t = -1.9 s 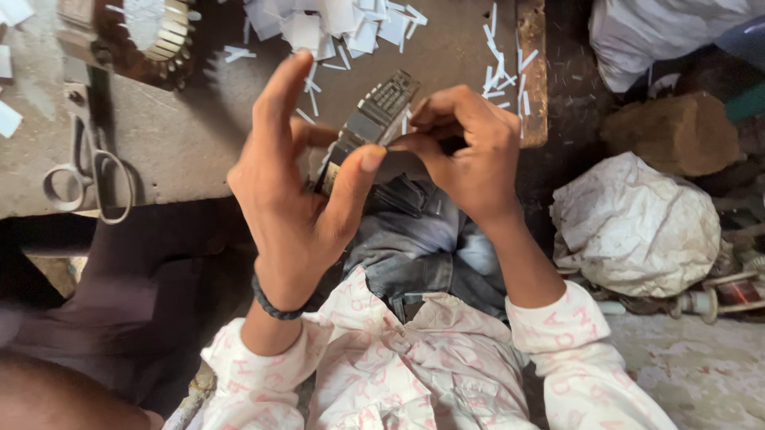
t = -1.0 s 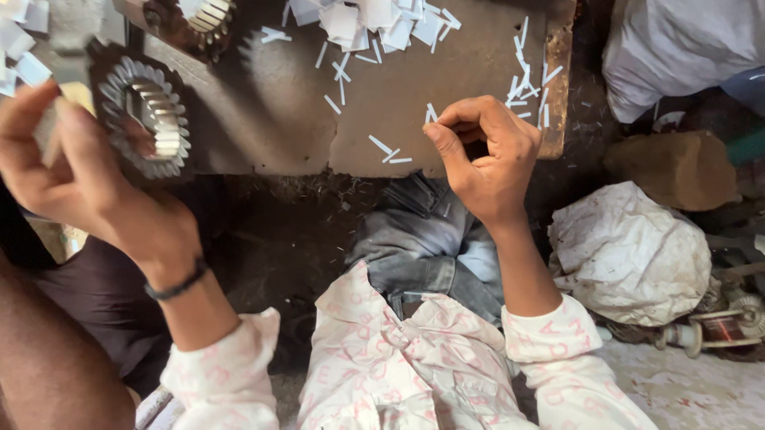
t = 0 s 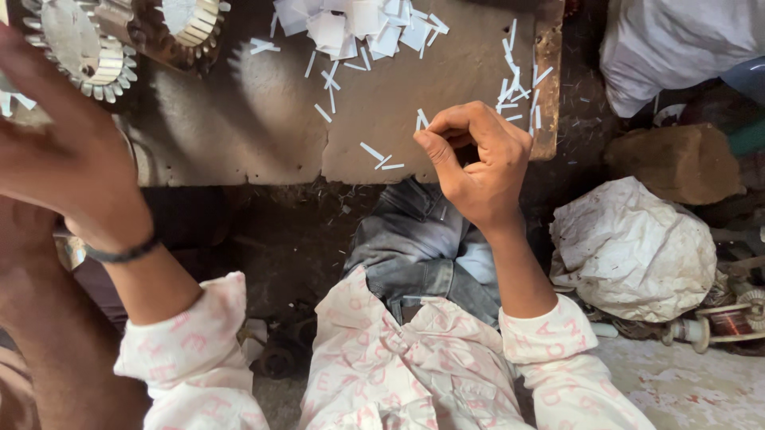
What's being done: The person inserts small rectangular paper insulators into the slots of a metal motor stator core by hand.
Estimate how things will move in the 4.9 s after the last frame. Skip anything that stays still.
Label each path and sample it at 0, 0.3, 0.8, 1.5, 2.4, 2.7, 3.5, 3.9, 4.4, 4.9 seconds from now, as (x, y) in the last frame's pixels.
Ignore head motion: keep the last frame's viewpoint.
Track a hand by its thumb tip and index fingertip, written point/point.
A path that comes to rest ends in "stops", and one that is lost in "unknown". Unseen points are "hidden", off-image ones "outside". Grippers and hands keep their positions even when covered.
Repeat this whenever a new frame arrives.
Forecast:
rusty brown stator core: (173, 26) (166, 17) (293, 98) (390, 127) stops
small white paper insulator: hidden hidden hidden hidden (450, 214) (455, 225) (412, 147) (409, 135) (412, 140) hidden
left hand: (43, 38)/(33, 34) outside (295, 98)/(239, 76) (392, 241)/(364, 209) (442, 221)/(439, 209) (438, 229)/(440, 218) (355, 191)/(340, 142) (380, 171)/(370, 122) (379, 178)/(375, 122) (379, 181)/(374, 119)
right hand: (420, 125)/(438, 124) (426, 122)/(442, 120) (423, 85)/(431, 34) (425, 185)/(440, 146) (460, 204)/(471, 195) (475, 219)/(468, 215) (426, 149)/(431, 142) (416, 139)/(422, 125) (407, 139)/(428, 128) (402, 129)/(442, 107)

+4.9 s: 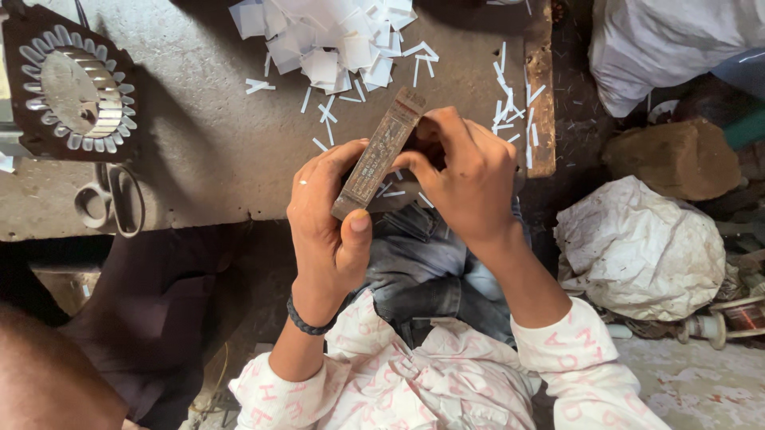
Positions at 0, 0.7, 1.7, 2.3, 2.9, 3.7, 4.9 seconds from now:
rusty brown stator core: (380, 153) (374, 155) (374, 155) (374, 155) (374, 155) (380, 137) (375, 154)
small white paper insulator: hidden hidden (316, 263) (441, 232) (432, 250) (391, 170) hidden
left hand: (366, 212)/(358, 147) (324, 61)/(322, 40) (303, 246)/(322, 229) (436, 250)/(433, 230) (425, 254)/(432, 251) (356, 139)/(354, 102) (328, 165)/(347, 139)
right hand: (388, 151)/(425, 127) (408, 131)/(426, 123) (435, 210)/(425, 194) (447, 231)/(455, 207) (452, 245)/(445, 239) (403, 173)/(405, 164) (390, 158)/(417, 145)

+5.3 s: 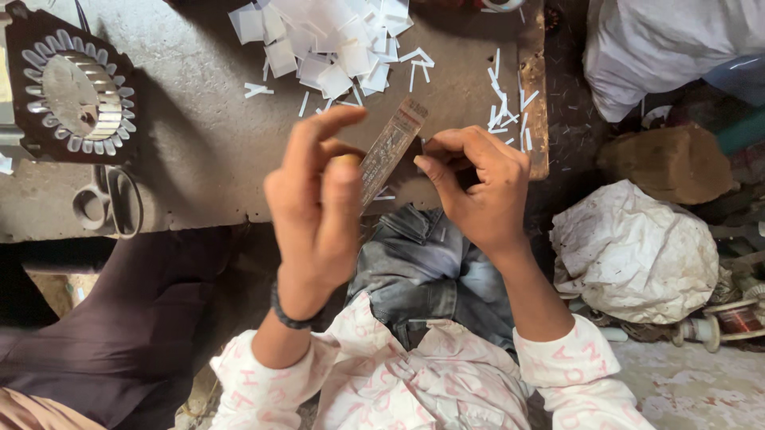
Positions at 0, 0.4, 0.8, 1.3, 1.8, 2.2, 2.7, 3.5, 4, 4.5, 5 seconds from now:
rusty brown stator core: (385, 153) (376, 160) (376, 160) (376, 160) (376, 160) (376, 160) (376, 160) (376, 160) (376, 160) (406, 116) (412, 109)
small white paper insulator: hidden hidden hidden hidden hidden (292, 81) (462, 212) (462, 245) (426, 238) (412, 147) (418, 142)
left hand: (335, 152)/(349, 113) (342, 83)/(329, 55) (331, 71)/(326, 49) (322, 31)/(310, 34) (323, 46)/(322, 3) (277, 83)/(269, 73) (443, 248)/(469, 224) (448, 249)/(452, 238) (396, 245)/(400, 236) (394, 169)/(385, 137) (402, 154)/(391, 99)
right hand: (418, 154)/(434, 143) (421, 151)/(434, 145) (419, 151)/(431, 146) (419, 150)/(431, 145) (419, 152)/(432, 146) (442, 152)/(447, 143) (474, 222)/(468, 199) (478, 236)/(477, 236) (443, 228)/(441, 224) (424, 150)/(428, 142) (417, 148)/(430, 125)

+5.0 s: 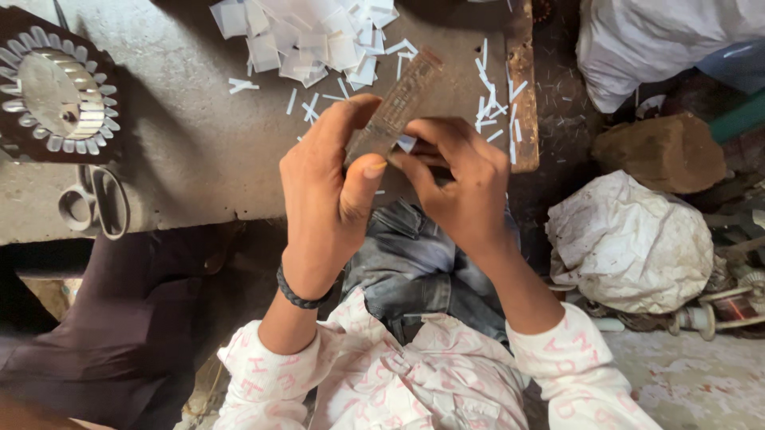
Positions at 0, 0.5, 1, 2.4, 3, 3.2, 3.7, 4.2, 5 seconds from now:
rusty brown stator core: (394, 110) (391, 116) (365, 159) (365, 159) (365, 159) (365, 159) (365, 159) (365, 159) (365, 138)
small white paper insulator: hidden hidden hidden (290, 126) (333, 244) (403, 248) (422, 232) (430, 246) (391, 173)
left hand: (384, 157)/(374, 100) (378, 171)/(374, 118) (298, 162)/(311, 123) (314, 169)/(286, 128) (320, 249)/(321, 238) (384, 257)/(389, 241) (413, 239)/(414, 227) (420, 248)/(424, 243) (388, 143)/(349, 90)
right hand: (404, 148)/(416, 125) (407, 124)/(432, 105) (417, 123)/(441, 116) (417, 123)/(434, 121) (405, 204)/(416, 180) (397, 251)/(405, 222) (444, 225)/(441, 224) (443, 238)/(439, 224) (405, 174)/(410, 167)

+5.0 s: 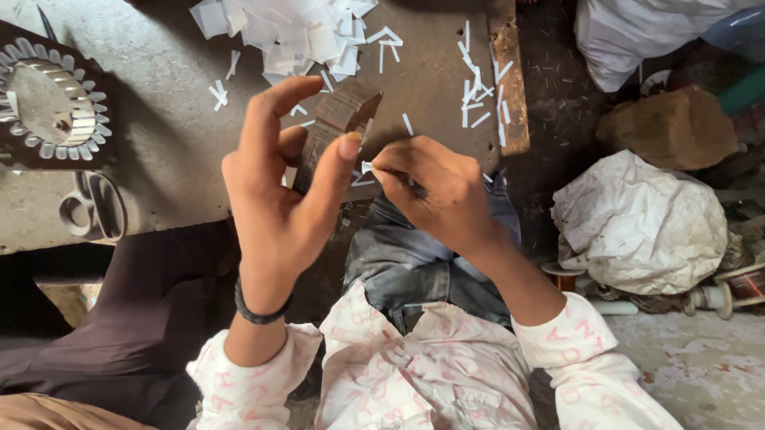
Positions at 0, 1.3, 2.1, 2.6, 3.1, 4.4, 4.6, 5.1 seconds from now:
rusty brown stator core: (335, 134) (346, 118) (350, 124) (350, 124) (350, 124) (350, 124) (356, 96) (375, 58)
small white paper insulator: hidden hidden hidden (284, 194) (383, 223) (401, 187) (388, 159) (384, 92)
left hand: (355, 137)/(313, 87) (369, 106)/(306, 32) (282, 125)/(267, 96) (301, 210)/(280, 200) (379, 239)/(372, 235) (296, 199)/(305, 162) (329, 149)/(340, 133) (366, 92)/(347, 59)
right hand: (382, 168)/(385, 160) (386, 136)/(408, 121) (396, 128)/(411, 124) (395, 135)/(410, 131) (390, 226)/(397, 200) (406, 187)/(411, 173) (399, 157)/(407, 146) (393, 95)/(394, 85)

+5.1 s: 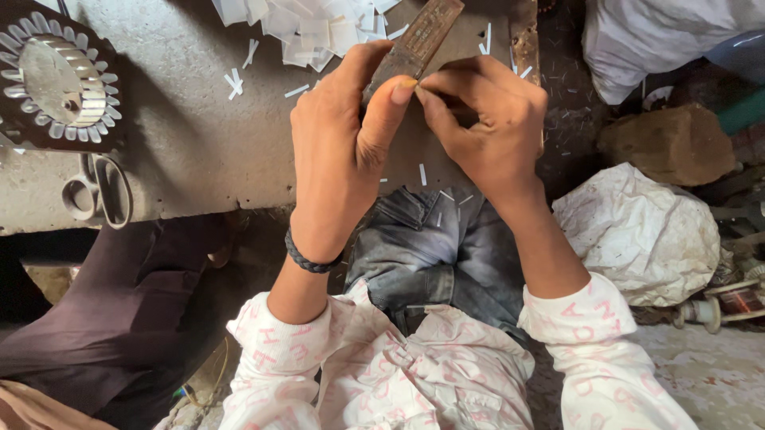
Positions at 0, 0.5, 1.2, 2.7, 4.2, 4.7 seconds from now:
rusty brown stator core: (412, 50) (419, 46) (385, 106) (376, 114) stops
small white paper insulator: hidden hidden hidden (270, 21) (406, 224) (411, 201)
left hand: (409, 81)/(386, 49) (418, 79)/(389, 47) (367, 168)/(366, 93) (258, 31)/(260, 16) (396, 229)/(401, 229) (329, 197)/(333, 187)
right hand: (426, 89)/(429, 79) (422, 96)/(433, 83) (437, 94)/(455, 91) (442, 92)/(453, 96) (421, 214)/(413, 213) (427, 193)/(420, 189)

